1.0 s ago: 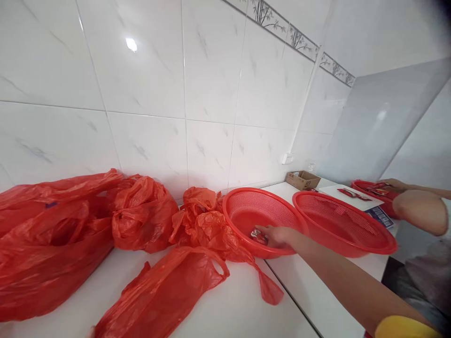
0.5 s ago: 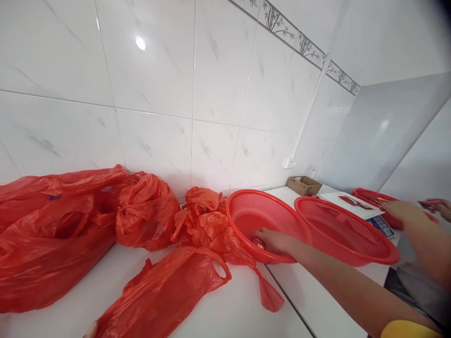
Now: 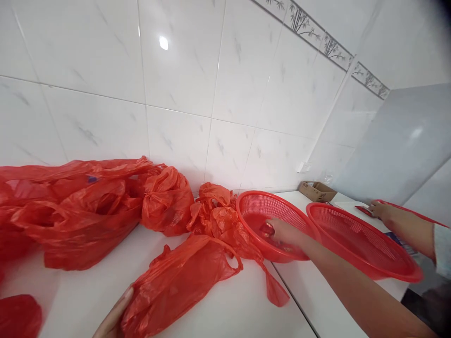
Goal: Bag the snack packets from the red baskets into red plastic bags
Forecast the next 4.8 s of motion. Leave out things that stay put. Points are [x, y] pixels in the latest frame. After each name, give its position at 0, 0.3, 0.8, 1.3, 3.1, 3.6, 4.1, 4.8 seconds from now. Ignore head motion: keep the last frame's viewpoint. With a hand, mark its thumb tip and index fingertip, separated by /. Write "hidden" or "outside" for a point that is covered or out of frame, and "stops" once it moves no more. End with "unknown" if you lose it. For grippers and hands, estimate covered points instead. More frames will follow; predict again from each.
red plastic bag: [180, 284] [180, 286] [159, 302] [166, 292] [171, 292] [162, 299] [161, 293] [165, 284]
red and white cartoon snack packet: [266, 230] [255, 218] [215, 250] [165, 290] [165, 290] [165, 290] [165, 290] [170, 273]
dark red snack packet: [270, 228] [265, 204] [174, 274] [182, 282] [182, 282] [182, 282] [179, 292] [180, 289]
left hand: [140, 295]/[142, 275] [141, 292]/[149, 273] [131, 298]/[143, 279] [117, 299]/[125, 281] [128, 292]/[136, 280] [121, 291]/[129, 285] [120, 292]/[111, 294] [150, 276]/[162, 254]
right hand: [272, 238]/[269, 233] [252, 216]/[255, 216] [173, 291]/[171, 254] [224, 273]/[215, 266] [280, 233]/[285, 235] [201, 260]/[197, 255] [191, 276]/[185, 266] [179, 299]/[180, 263]

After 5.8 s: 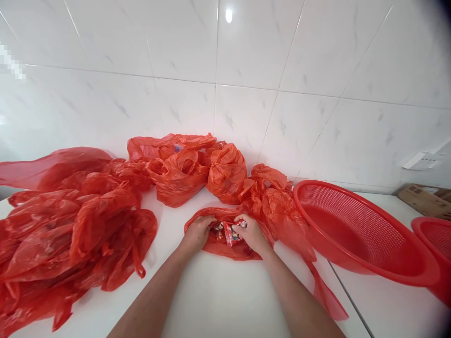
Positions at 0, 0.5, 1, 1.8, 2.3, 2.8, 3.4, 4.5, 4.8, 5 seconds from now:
red and white cartoon snack packet: [231, 232] [234, 220] [222, 222] [219, 221] [211, 217] [214, 220] [216, 221] [240, 238] stops
dark red snack packet: [239, 245] [243, 247] [243, 247] [243, 247] [237, 234] [241, 241] [246, 233] [255, 224] stops
left hand: [211, 226]/[219, 221] [227, 233]/[226, 217] [218, 223]/[218, 218] [210, 218]/[210, 218] [202, 213]/[199, 214] [207, 217]/[209, 209] [208, 219]/[208, 208] [234, 228]/[230, 213] [237, 241]/[239, 224] [238, 241]/[239, 221]
right hand: [235, 226]/[235, 222] [240, 218]/[244, 223] [236, 222]/[232, 219] [240, 221]/[235, 223] [234, 229]/[231, 228] [243, 238]/[234, 228] [244, 236]/[243, 223] [258, 227]/[261, 214] [261, 227]/[263, 215] [261, 226]/[264, 220]

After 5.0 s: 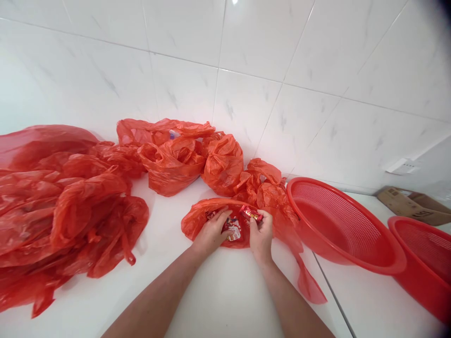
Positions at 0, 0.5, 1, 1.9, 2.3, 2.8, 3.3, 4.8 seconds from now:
dark red snack packet: [251, 214] hidden hidden hidden hidden hidden hidden [239, 220]
left hand: [231, 231]/[233, 212] [224, 221]/[228, 217] [205, 210]/[212, 200] [213, 220]/[215, 212] [209, 220]/[212, 214] [213, 222]/[220, 214] [223, 230]/[234, 217] [212, 217]/[213, 210]
right hand: [254, 218]/[257, 212] [250, 219]/[244, 215] [251, 226]/[246, 214] [253, 222]/[245, 216] [247, 225]/[239, 216] [245, 220]/[240, 213] [239, 226]/[235, 215] [249, 221]/[242, 216]

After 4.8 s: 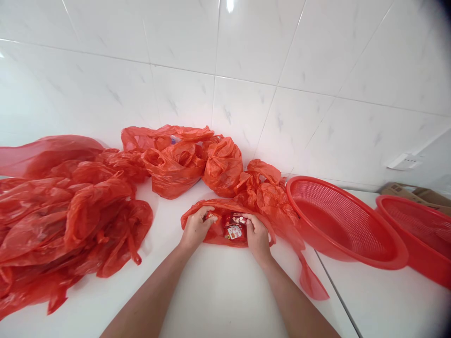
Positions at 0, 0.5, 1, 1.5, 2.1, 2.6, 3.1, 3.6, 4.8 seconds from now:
red and white cartoon snack packet: [235, 231] [235, 231] [235, 231] [235, 231] [235, 231] [235, 231] [235, 231] [235, 230] [237, 220]
dark red snack packet: [240, 220] [241, 218] [240, 219] [231, 221] [230, 222] [230, 222] [224, 217] [221, 215] hidden
left hand: [214, 217]/[214, 211] [214, 219]/[216, 221] [217, 219]/[221, 213] [222, 226]/[223, 214] [214, 218]/[217, 210] [221, 229]/[226, 212] [220, 224]/[218, 211] [216, 220]/[215, 208] [227, 228]/[227, 212]
right hand: [250, 220]/[243, 216] [252, 219]/[246, 214] [251, 219]/[245, 214] [241, 224]/[236, 216] [235, 227]/[235, 209] [233, 229]/[233, 215] [241, 223]/[239, 212] [240, 227]/[241, 216] [240, 224]/[245, 216]

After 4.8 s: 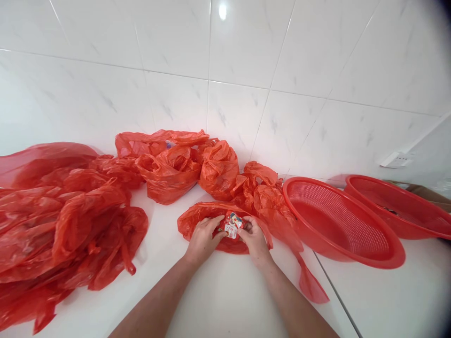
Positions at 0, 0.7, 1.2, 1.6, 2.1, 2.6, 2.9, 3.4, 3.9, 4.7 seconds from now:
red and white cartoon snack packet: [233, 224] [228, 226] [225, 227] stops
left hand: [224, 232]/[224, 216] [219, 225]/[212, 207] [218, 225]/[210, 209] [216, 225]/[212, 210] [216, 226]/[213, 211] [216, 225]/[214, 212] [217, 225]/[214, 213] [217, 225]/[214, 213] [217, 225]/[215, 213] [213, 221]/[214, 213]
right hand: [238, 227]/[243, 219] [239, 227]/[238, 225] [237, 227]/[238, 230] stops

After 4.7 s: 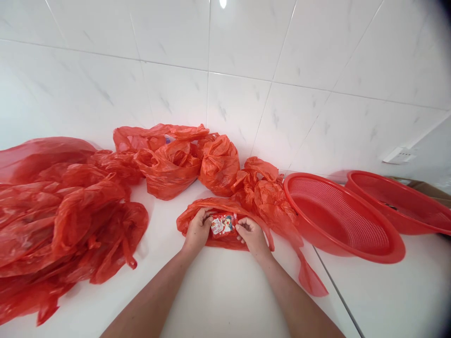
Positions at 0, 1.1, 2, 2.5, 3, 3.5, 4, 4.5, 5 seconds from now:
red plastic bag: [223, 224] [223, 224] [224, 224] [223, 222] [222, 223] [222, 222] [221, 223] [223, 226] [232, 217]
red and white cartoon snack packet: [223, 223] [236, 223] [235, 216] [235, 215] [235, 215] [235, 215] [235, 215] [235, 215] [239, 221]
left hand: [213, 217]/[214, 209] [212, 216]/[214, 210] [207, 219]/[215, 213] [206, 216]/[210, 218] [202, 218]/[209, 219] [210, 225]/[215, 216] [210, 229]/[212, 228] [186, 223]/[176, 205] [188, 195]/[183, 198]
right hand: [236, 225]/[238, 228] [241, 221]/[243, 223] [240, 226]/[245, 210] [229, 231]/[225, 225] [230, 234]/[226, 230] [231, 234]/[228, 231] [231, 234]/[226, 223] [267, 240]/[273, 223] [281, 210]/[273, 212]

